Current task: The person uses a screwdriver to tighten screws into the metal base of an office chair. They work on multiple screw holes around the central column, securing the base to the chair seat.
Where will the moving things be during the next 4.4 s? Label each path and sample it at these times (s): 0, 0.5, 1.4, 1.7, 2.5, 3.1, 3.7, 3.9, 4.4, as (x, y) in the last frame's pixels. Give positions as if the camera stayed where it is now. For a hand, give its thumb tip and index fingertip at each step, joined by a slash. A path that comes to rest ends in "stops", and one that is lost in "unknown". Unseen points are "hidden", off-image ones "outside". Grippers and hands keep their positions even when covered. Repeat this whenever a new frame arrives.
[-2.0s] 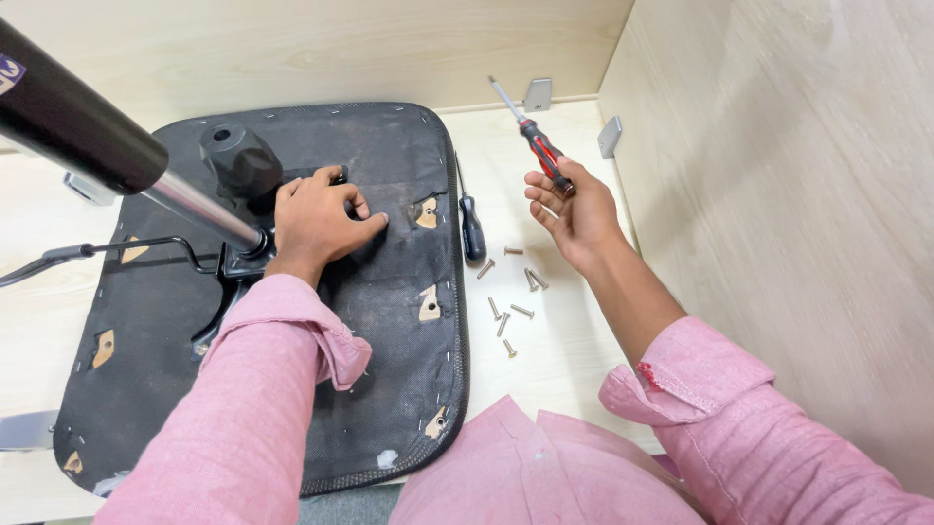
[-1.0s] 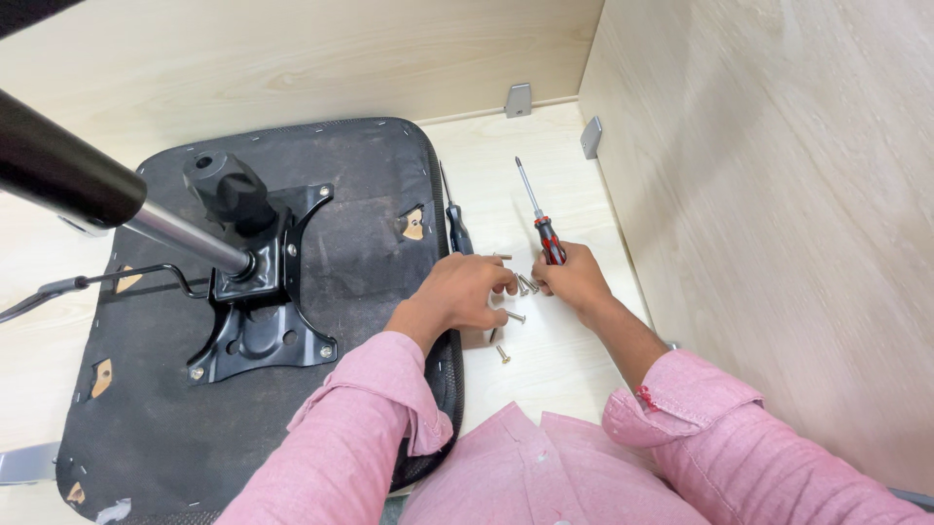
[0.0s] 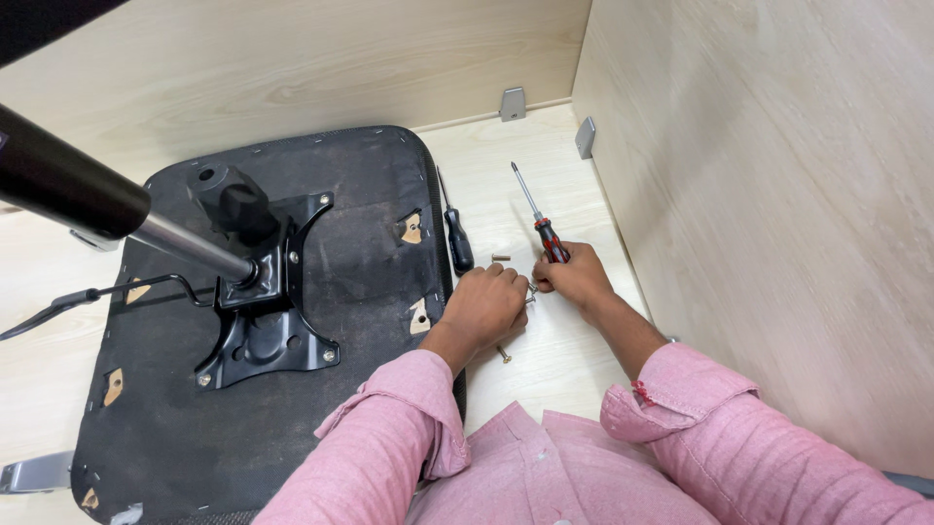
red and black screwdriver: (541, 225) (547, 226) (406, 236) (361, 252) (292, 325) (303, 260) (300, 255) stops
metal screw: hidden (498, 286) (379, 304) (316, 297) (136, 280) (211, 294) (212, 285) (212, 284) (185, 275)
black office chair seat with metal plate and column: (269, 318) (269, 318) (269, 318) (269, 318) (273, 314) (291, 308) (282, 305) (277, 305) (271, 305)
left hand: (517, 304)/(513, 295) (498, 295)/(500, 266) (378, 316)/(374, 294) (308, 339)/(310, 317) (143, 282)/(143, 268) (201, 286)/(217, 289) (200, 275)/(213, 274) (198, 275)/(217, 278) (170, 266)/(181, 269)
right hand: (535, 269)/(545, 269) (539, 272)/(547, 275) (396, 291)/(403, 291) (346, 305)/(353, 307) (278, 363)/(292, 378) (286, 300)/(302, 300) (293, 293)/(300, 304) (289, 293)/(299, 304) (286, 295)/(302, 297)

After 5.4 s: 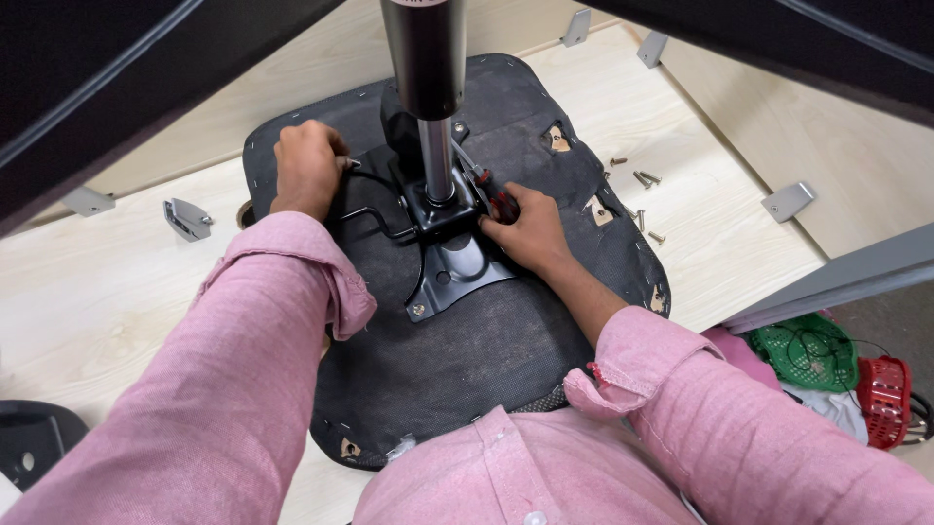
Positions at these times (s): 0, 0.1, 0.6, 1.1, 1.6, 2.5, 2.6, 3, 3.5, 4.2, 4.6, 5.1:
metal screw: (352, 162) (352, 160) (353, 157) (352, 159) (352, 160) (339, 141) (346, 141) (350, 149) (343, 145) (341, 142) (334, 129) (358, 158)
left hand: (346, 161)/(343, 148) (342, 151)/(347, 145) (340, 151)/(344, 143) (342, 151)/(348, 143) (345, 161)/(342, 156) (366, 184)/(340, 155) (368, 183)/(342, 152) (369, 175)/(334, 154) (368, 174)/(326, 151) (368, 174)/(325, 147) (338, 125)/(334, 138) (356, 159)/(357, 146)

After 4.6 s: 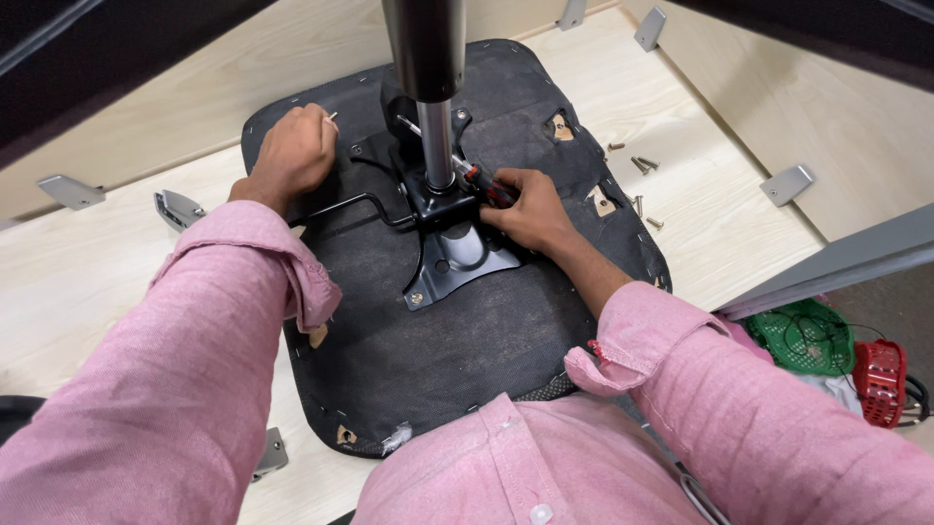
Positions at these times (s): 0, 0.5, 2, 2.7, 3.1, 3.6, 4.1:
metal screw: (331, 117) (357, 146) (351, 134) (353, 146) stops
left hand: (335, 112)/(332, 126) (355, 147)/(355, 134) (356, 142)/(370, 121) (353, 145)/(348, 130) (353, 146)/(359, 132) (347, 155)/(332, 130) (355, 143)/(351, 134)

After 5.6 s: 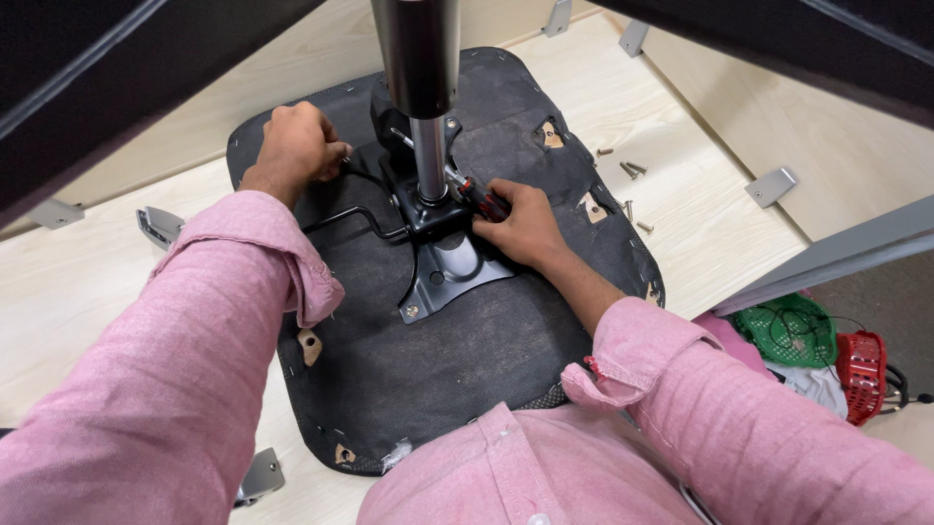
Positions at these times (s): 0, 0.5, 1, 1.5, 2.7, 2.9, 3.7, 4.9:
left hand: (347, 151)/(336, 155) (338, 165)/(335, 134) (342, 152)/(333, 148) (342, 144)/(323, 154) (342, 156)/(326, 135) (340, 147)/(325, 157) (342, 151)/(334, 152) (341, 159)/(342, 147)

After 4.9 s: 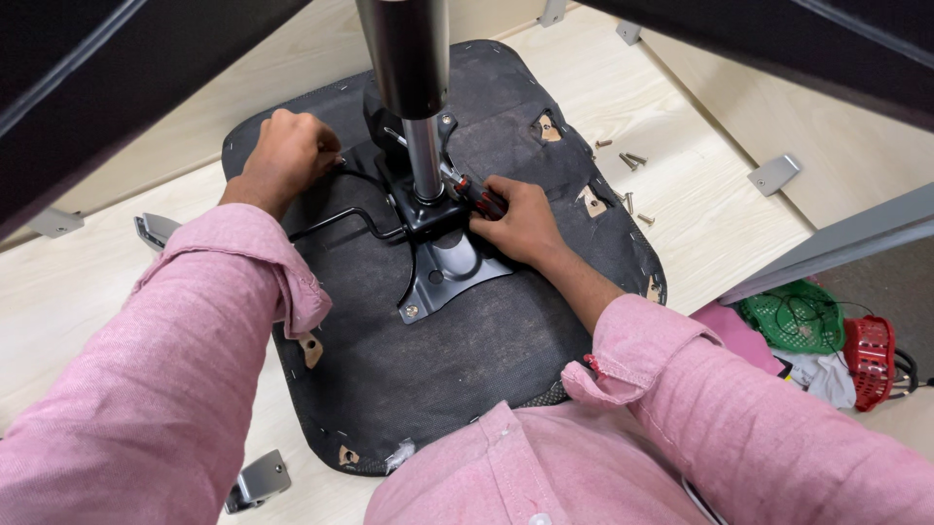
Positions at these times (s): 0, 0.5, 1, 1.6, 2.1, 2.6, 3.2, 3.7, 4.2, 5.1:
red and black screwdriver: (463, 185) (465, 183) (492, 200) (533, 223) (481, 242) (433, 247) (373, 238) (424, 200) (410, 198) hidden
black office chair seat with metal plate and column: (441, 252) (441, 252) (441, 252) (460, 248) stops
black star-shaped chair base with casters: hidden hidden hidden (427, 55) (427, 55) (427, 55) (427, 55) (334, 13) outside (436, 71)
left hand: (336, 158)/(337, 147) (333, 161)/(339, 153) (331, 150)/(318, 136) (452, 222)/(409, 153) (420, 228)/(418, 263) (379, 236)/(382, 282) (345, 215)/(358, 222) (318, 105)/(369, 104) (256, 9)/outside (357, 39)/outside
right hand: (474, 218)/(489, 206) (475, 218)/(491, 208) (514, 237)/(523, 214) (526, 234)/(561, 203) (507, 234)/(531, 190) (428, 263)/(434, 217) (355, 253)/(367, 231) (408, 195)/(409, 203) (397, 196)/(400, 202) (384, 240)/(418, 186)

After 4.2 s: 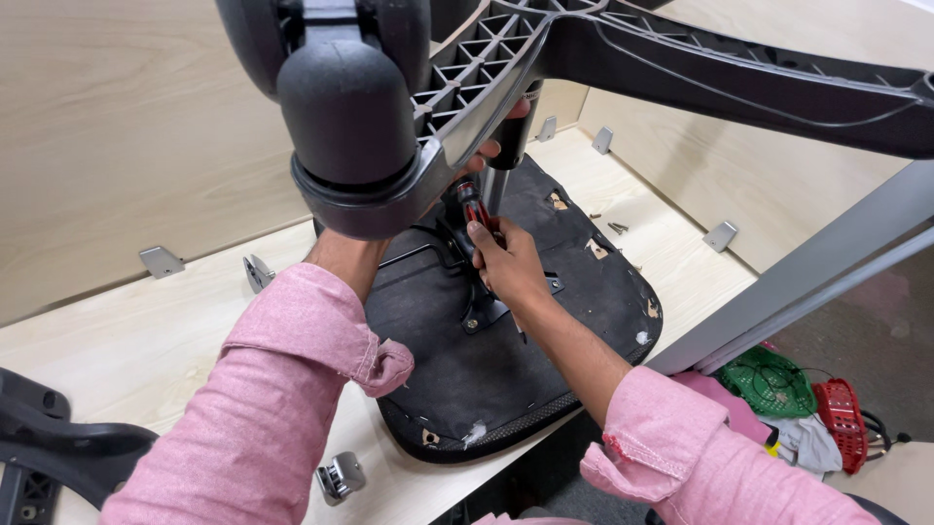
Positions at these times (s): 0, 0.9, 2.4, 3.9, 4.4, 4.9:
red and black screwdriver: (480, 227) hidden (400, 191) (419, 208) (417, 201) (436, 158)
black star-shaped chair base with casters: (562, 36) (600, 99) (564, 103) stops
left hand: (439, 97)/(449, 70) (532, 100)/(471, 31) (433, 290)/(411, 244) (444, 230)/(419, 208) (443, 233)/(421, 211) (440, 240)/(418, 212)
right hand: (474, 224)/(470, 233) (449, 268)/(470, 231) (434, 223)/(411, 188) (443, 231)/(427, 204) (444, 233)/(425, 198) (436, 164)/(426, 170)

